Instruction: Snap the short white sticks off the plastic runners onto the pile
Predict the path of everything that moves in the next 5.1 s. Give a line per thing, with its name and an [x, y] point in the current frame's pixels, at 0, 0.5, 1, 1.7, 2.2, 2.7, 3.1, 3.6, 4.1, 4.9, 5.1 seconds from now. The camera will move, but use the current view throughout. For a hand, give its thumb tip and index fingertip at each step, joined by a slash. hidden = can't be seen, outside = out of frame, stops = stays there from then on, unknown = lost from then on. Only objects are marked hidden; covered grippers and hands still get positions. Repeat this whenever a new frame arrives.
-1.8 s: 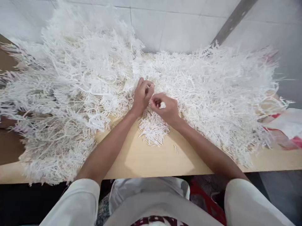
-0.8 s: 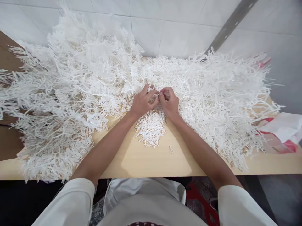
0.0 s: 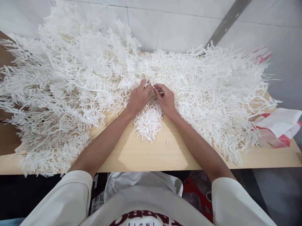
white plastic runner with short sticks: [151, 85] [152, 87] [149, 89] [151, 91] [144, 86] [146, 89] [154, 92] [152, 88] [152, 89] [153, 93] [154, 91]
left hand: [153, 89]/[152, 90] [155, 90]/[153, 91] [150, 85]/[150, 86] [154, 90]/[152, 91] [147, 86]/[151, 80] [144, 86]/[151, 81] [156, 92]/[155, 88] [151, 87]/[153, 85] [154, 88]/[153, 86] [156, 90]/[154, 91] [155, 90]/[153, 91]
right hand: [155, 89]/[153, 88] [158, 90]/[154, 90] [153, 96]/[149, 93] [157, 90]/[161, 100] [164, 86]/[164, 84] [154, 91]/[153, 90] [160, 88]/[159, 85] [159, 89]/[159, 87] [158, 90]/[156, 89] [160, 93]/[157, 96] [156, 89]/[157, 91]

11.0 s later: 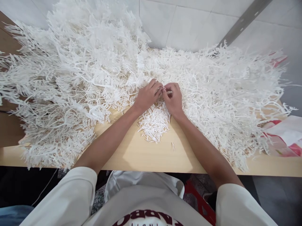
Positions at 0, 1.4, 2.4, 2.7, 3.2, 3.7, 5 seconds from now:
white plastic runner with short sticks: [161, 89] [161, 89] [158, 88] [160, 90] [159, 90] [154, 83] [154, 86]
left hand: [162, 88]/[161, 88] [161, 90]/[159, 90] [162, 85]/[161, 87] [163, 89]/[161, 90] [163, 89]/[160, 90] [161, 82]/[158, 85] [162, 83]/[157, 89]
right hand: [163, 88]/[164, 91] [165, 87]/[163, 89] [163, 88]/[162, 87] [163, 88]/[165, 93] [162, 91]/[166, 95] [167, 88]/[168, 87] [161, 91]/[161, 97]

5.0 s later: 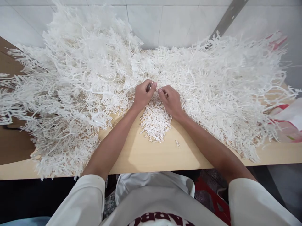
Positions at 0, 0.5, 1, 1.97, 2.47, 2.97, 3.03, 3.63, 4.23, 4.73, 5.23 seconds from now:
white plastic runner with short sticks: [151, 87] [155, 88] [153, 88] [154, 86] [176, 86] hidden hidden hidden hidden hidden hidden
white plastic runner with a dense tuft of sticks: hidden hidden hidden hidden hidden [142, 100] [143, 97] [161, 88] [157, 85] [159, 89] [160, 90]
left hand: [158, 82]/[154, 89] [154, 81]/[157, 86] [159, 87]/[158, 73] [152, 82]/[155, 80] [156, 86]/[153, 81] [143, 60]/[142, 74] [136, 54]/[139, 71] [140, 67]/[140, 69] [161, 82]/[160, 83] [160, 90]/[159, 93] [155, 94]/[159, 92]
right hand: [158, 91]/[159, 96] [159, 89]/[159, 89] [164, 89]/[165, 94] [157, 91]/[159, 86] [183, 80]/[176, 83] [153, 96]/[147, 90] [147, 108]/[143, 96] [164, 79]/[163, 80] [160, 85]/[160, 92] [164, 84]/[162, 87] [163, 91]/[163, 89]

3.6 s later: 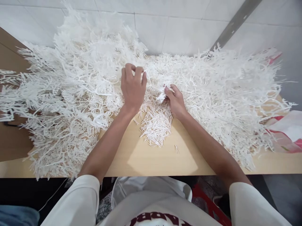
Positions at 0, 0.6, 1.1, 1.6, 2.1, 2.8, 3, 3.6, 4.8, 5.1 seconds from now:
white plastic runner with a dense tuft of sticks: [163, 94] [160, 90] [161, 94] [162, 95] [162, 93] [159, 97] [154, 94] [160, 96] stops
left hand: [144, 72]/[144, 75] [163, 88]/[162, 88] [162, 95]/[160, 98] [157, 98]/[160, 97] [160, 97]/[161, 95] [154, 98]/[156, 95] [155, 92]/[154, 90] [159, 98]/[158, 93] [154, 96]/[157, 91] [157, 98]/[157, 94]
right hand: [167, 85]/[165, 85] [163, 91]/[162, 97] [166, 90]/[164, 92] [165, 96]/[165, 94] [166, 92]/[164, 89] [163, 99]/[166, 101] [163, 97]/[163, 98] [164, 93]/[165, 100] [161, 96]/[160, 97] [161, 100]/[166, 101]

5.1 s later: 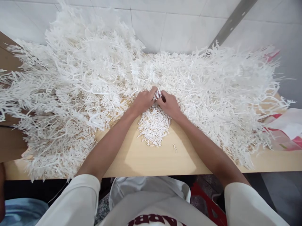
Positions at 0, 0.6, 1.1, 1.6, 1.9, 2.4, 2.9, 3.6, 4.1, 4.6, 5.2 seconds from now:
white plastic runner with a dense tuft of sticks: [158, 94] [158, 95] [151, 91] [155, 91] [155, 93] [157, 94] [150, 89] [154, 96] [150, 90] [153, 93] [150, 91]
left hand: [155, 97]/[156, 93] [155, 97]/[155, 93] [152, 89]/[151, 86] [155, 91]/[156, 88] [153, 94]/[157, 92] [158, 95]/[156, 95] [151, 89]/[150, 86] [155, 96]/[154, 96] [151, 88]/[149, 90] [153, 94]/[152, 92] [152, 89]/[151, 91]
right hand: [159, 99]/[164, 100] [161, 99]/[166, 101] [161, 105]/[165, 108] [156, 96]/[155, 93] [157, 95]/[159, 98] [159, 98]/[164, 101] [160, 93]/[159, 90] [158, 101]/[164, 107] [158, 96]/[157, 98] [158, 98]/[160, 104] [152, 100]/[152, 101]

